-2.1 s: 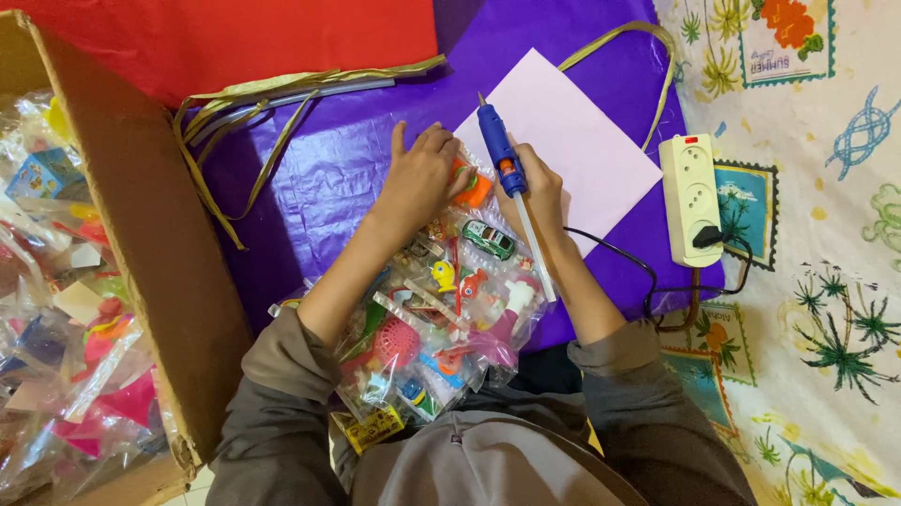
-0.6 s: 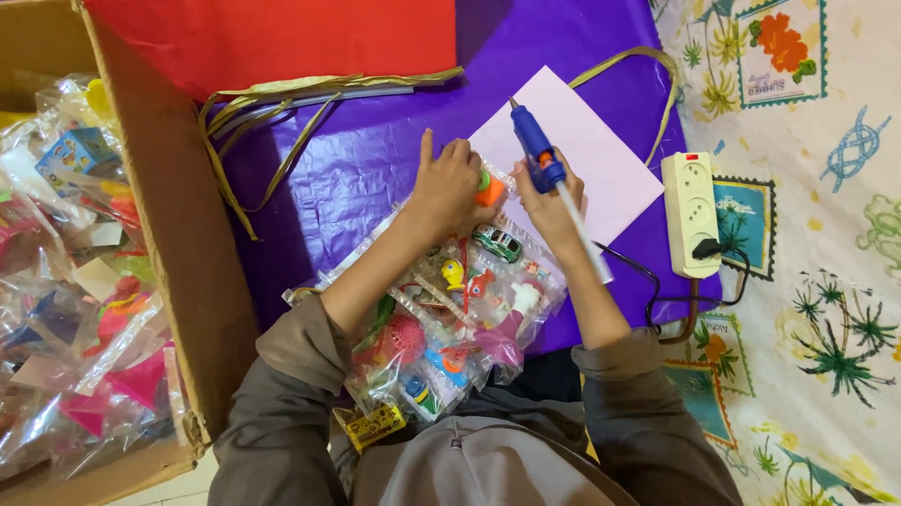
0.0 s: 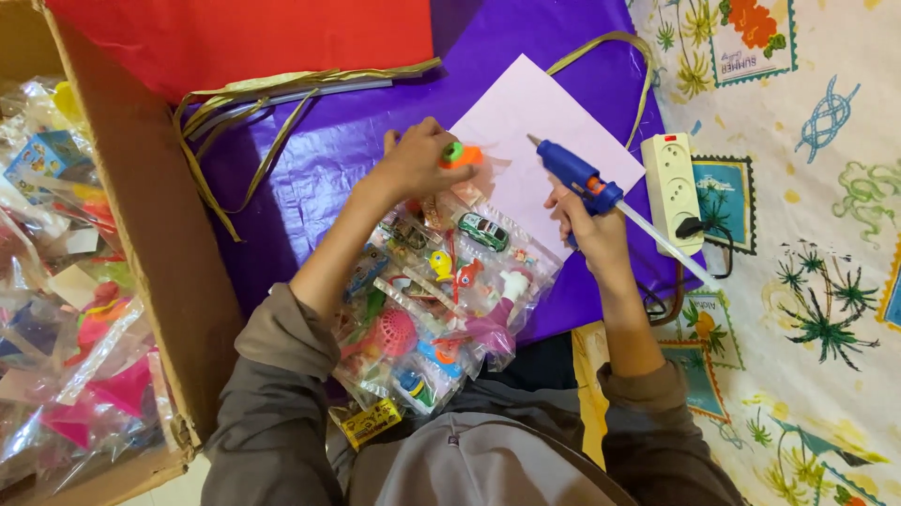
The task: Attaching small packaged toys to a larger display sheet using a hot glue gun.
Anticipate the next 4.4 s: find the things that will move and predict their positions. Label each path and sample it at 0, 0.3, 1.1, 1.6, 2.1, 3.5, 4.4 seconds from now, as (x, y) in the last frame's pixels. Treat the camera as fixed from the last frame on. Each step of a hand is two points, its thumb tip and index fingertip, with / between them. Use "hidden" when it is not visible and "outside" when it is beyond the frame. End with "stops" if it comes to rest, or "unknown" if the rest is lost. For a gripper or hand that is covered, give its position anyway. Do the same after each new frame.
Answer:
blue hot glue gun: (580, 179) (538, 182) (508, 162) (507, 164) (506, 166) (529, 164) (570, 155)
bagged orange toy camera: (460, 156) (457, 147) (452, 145) (451, 146) (452, 147) (454, 151) (477, 184)
left hand: (474, 174)/(457, 152) (465, 150)/(453, 150) (455, 139)/(452, 149) (456, 139)/(454, 149) (457, 139)/(453, 149) (464, 149)/(455, 149) (492, 208)/(466, 157)
right hand: (558, 187)/(548, 202) (520, 189)/(524, 207) (489, 174)/(503, 191) (489, 181)/(507, 196) (493, 181)/(512, 196) (500, 183)/(522, 180) (538, 166)/(535, 181)

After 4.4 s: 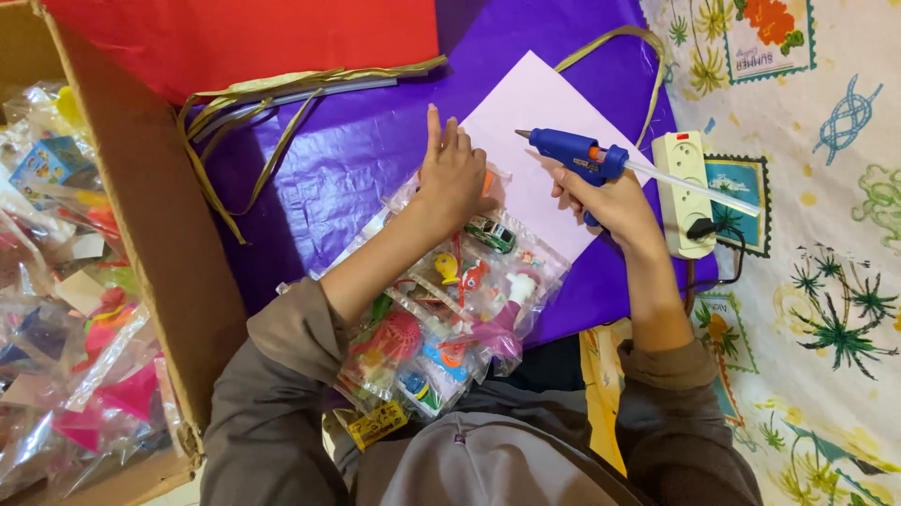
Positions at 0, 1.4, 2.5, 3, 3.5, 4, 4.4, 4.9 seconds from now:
blue hot glue gun: (579, 155) (530, 170) (529, 170) (524, 180) (590, 179) (592, 167) stops
bagged orange toy camera: (483, 183) (478, 148) (480, 147) (476, 144) (478, 156) hidden hidden hidden
left hand: (499, 207)/(472, 156) (488, 134)/(473, 145) (489, 135)/(474, 147) (488, 141)/(474, 145) (492, 163)/(477, 147) (491, 183)/(481, 157) (495, 182)/(483, 161) (486, 183)/(483, 164)
right hand: (546, 166)/(542, 182) (522, 194)/(530, 189) (520, 192)/(530, 192) (513, 200)/(531, 190) (559, 194)/(570, 192) (570, 189)/(568, 182) (566, 184)/(565, 180) (563, 181)/(566, 182)

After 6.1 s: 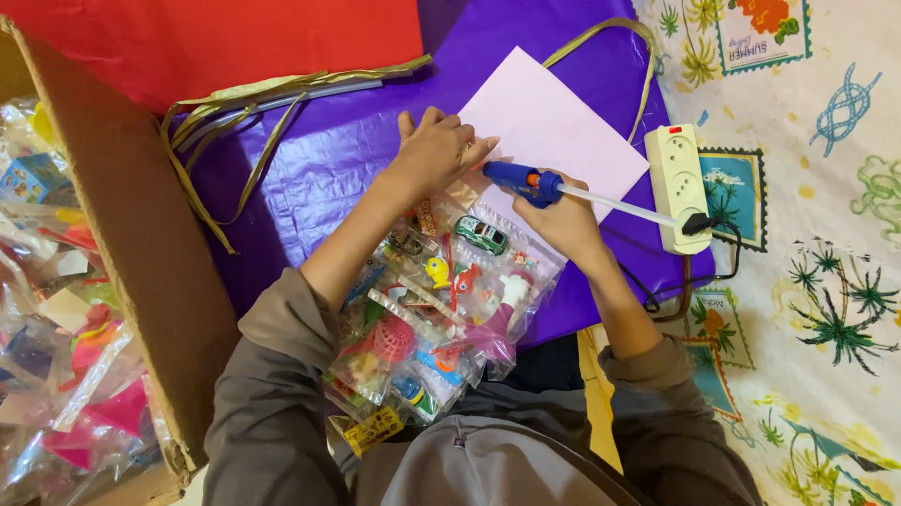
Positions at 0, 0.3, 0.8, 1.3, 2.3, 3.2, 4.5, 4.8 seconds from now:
blue hot glue gun: (525, 181) (524, 182) (526, 187) (551, 188) (577, 185) (537, 191) (534, 197) (535, 200)
bagged orange toy camera: (473, 152) (473, 152) (472, 158) (470, 176) hidden hidden hidden hidden
left hand: (494, 141)/(468, 153) (494, 141)/(468, 154) (492, 153)/(469, 155) (483, 194)/(473, 154) (483, 181)/(484, 164) (486, 161)/(481, 162) (486, 161)/(478, 164) (485, 175)/(477, 166)
right hand: (514, 200)/(526, 192) (515, 199)/(525, 195) (520, 204)/(533, 204) (531, 202)/(545, 206) (551, 196)/(552, 196) (530, 209)/(538, 213) (531, 215)/(544, 222) (528, 219)/(544, 214)

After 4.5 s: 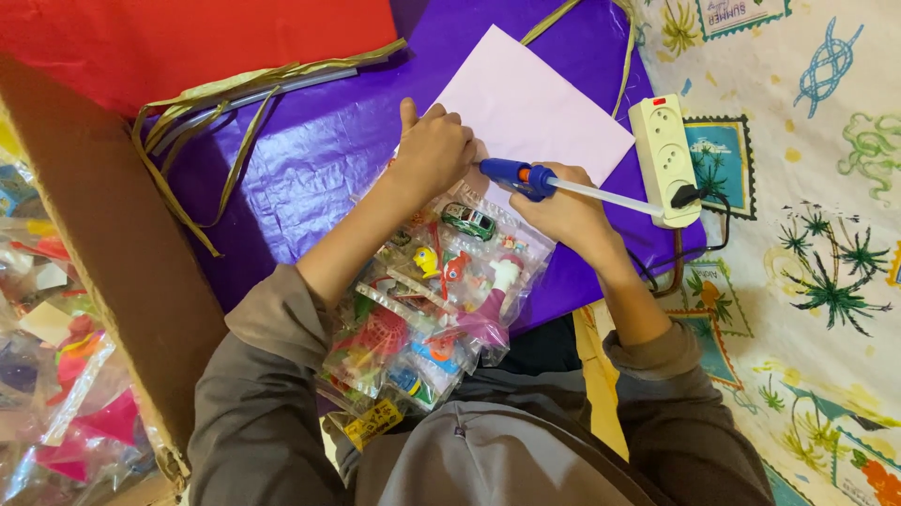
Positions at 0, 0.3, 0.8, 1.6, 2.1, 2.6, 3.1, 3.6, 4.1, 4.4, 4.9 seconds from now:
blue hot glue gun: (520, 177) (521, 181) (563, 166) (554, 176) (530, 180) (516, 194) (510, 211) (513, 209) (559, 177) (569, 162) (562, 172)
left hand: (469, 144)/(462, 148) (469, 159)/(461, 150) (458, 167)/(462, 160) (463, 158)/(469, 159) (466, 157)/(466, 156) (467, 159)/(468, 156) (457, 169)/(462, 168) (457, 170)/(463, 168) (458, 174)/(464, 171) (458, 176)/(468, 167) (465, 171)/(470, 165)
right hand: (517, 196)/(531, 202) (515, 200)/(531, 195) (538, 189)/(550, 192) (527, 186)/(534, 193) (524, 196)/(532, 191) (514, 212)/(531, 200) (534, 195)/(533, 204) (533, 215)/(532, 204) (538, 199)/(543, 192) (567, 203)/(578, 167) (585, 213)/(584, 173)

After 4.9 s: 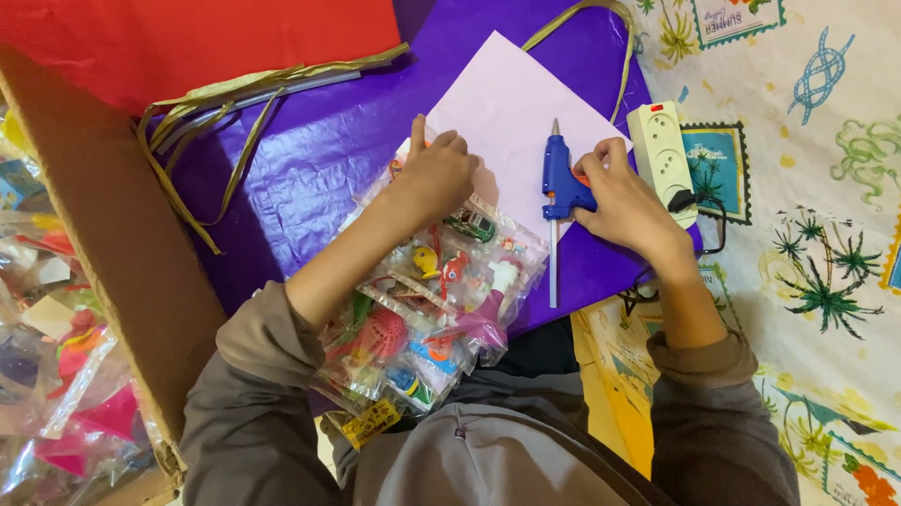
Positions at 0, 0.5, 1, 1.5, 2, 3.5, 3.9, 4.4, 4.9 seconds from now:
bagged orange toy camera: (430, 162) (444, 172) (451, 171) (450, 172) (451, 172) (427, 172) stops
left hand: (464, 175)/(469, 169) (438, 134)/(427, 136) (434, 149)/(430, 150) (449, 142)/(430, 140) (442, 141)/(425, 127) (351, 280)/(342, 256) (206, 416)/(190, 401) outside (18, 468)/(23, 457)
right hand: (582, 218)/(582, 178) (503, 198)/(475, 166) (495, 183)/(469, 164) (503, 189)/(471, 165) (496, 200)/(474, 167) (482, 234)/(493, 221) (384, 286)/(385, 286) (164, 400)/(199, 376) (56, 422)/outside

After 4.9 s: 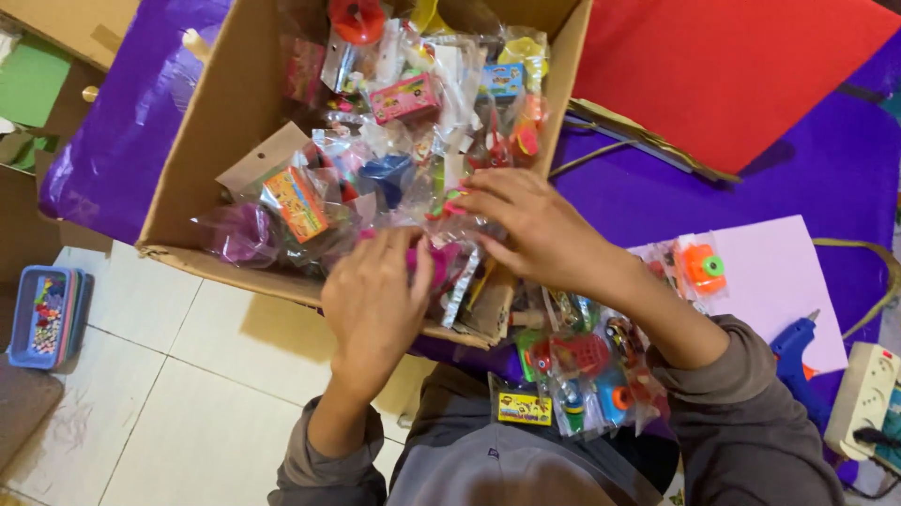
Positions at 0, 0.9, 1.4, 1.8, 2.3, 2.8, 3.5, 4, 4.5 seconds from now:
blue hot glue gun: (793, 354) (793, 354) (793, 354) (793, 354) (793, 354) (780, 347) (815, 364) (818, 367) (793, 332)
bagged orange toy camera: (703, 268) (703, 268) (703, 268) (703, 268) (703, 268) (703, 268) (703, 268) (703, 268) (665, 268)
pink display sheet with attached toy packets: (669, 323) (669, 323) (669, 323) (669, 323) (669, 323) (669, 323) (669, 323) (669, 323) (635, 325)
bagged pink-red toy with white header: (450, 208) (452, 224) (505, 238) (621, 318) (718, 365) (677, 347) (539, 301) (528, 310) (509, 331)
left hand: (424, 248)/(417, 242) (431, 248)/(422, 235) (448, 267)/(461, 234) (636, 305)/(629, 249) (779, 336)/(777, 323) (744, 338)/(715, 307) (588, 269)/(559, 271) (581, 283)/(550, 284) (550, 294)/(531, 299)
right hand: (478, 241)/(459, 208) (460, 235)/(450, 230) (537, 268)/(505, 284) (660, 353)/(636, 363) (790, 394)/(822, 345) (783, 397)/(813, 364) (788, 391)/(806, 371) (777, 390)/(791, 370) (771, 354)/(788, 332)

